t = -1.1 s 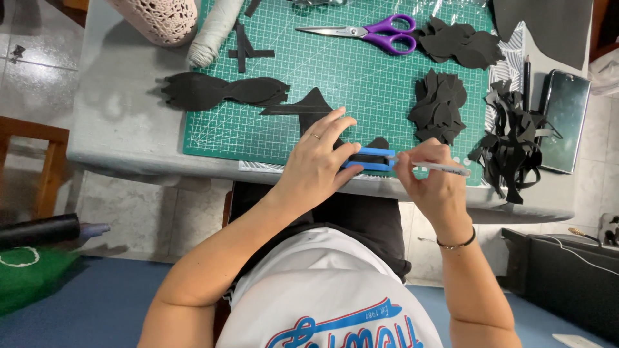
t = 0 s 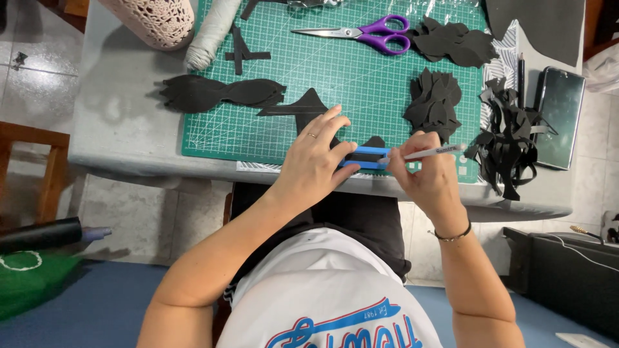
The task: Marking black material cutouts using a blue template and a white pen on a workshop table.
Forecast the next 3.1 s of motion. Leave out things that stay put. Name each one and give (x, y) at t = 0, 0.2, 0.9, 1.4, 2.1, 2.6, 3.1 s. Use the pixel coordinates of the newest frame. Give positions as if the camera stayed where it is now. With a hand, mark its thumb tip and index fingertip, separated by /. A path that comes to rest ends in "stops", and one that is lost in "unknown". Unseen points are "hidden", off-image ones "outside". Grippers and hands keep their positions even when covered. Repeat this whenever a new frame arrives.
blue rectangular template: (364, 159) (364, 158) (363, 160) (323, 117) (344, 149) (343, 148) (361, 145)
white pen: (424, 154) (398, 157) (444, 164) (458, 180) (397, 152) (397, 151) (417, 150)
left hand: (360, 164)/(351, 147) (357, 165)/(352, 146) (363, 167)/(353, 146) (317, 128)/(306, 108) (338, 156)/(332, 135) (337, 163)/(331, 133) (337, 164)/(332, 130)
right hand: (392, 152)/(406, 154) (364, 156)/(380, 156) (425, 139)/(414, 137) (443, 136)/(440, 127) (359, 159)/(361, 132) (359, 160)/(363, 131) (374, 159)/(384, 125)

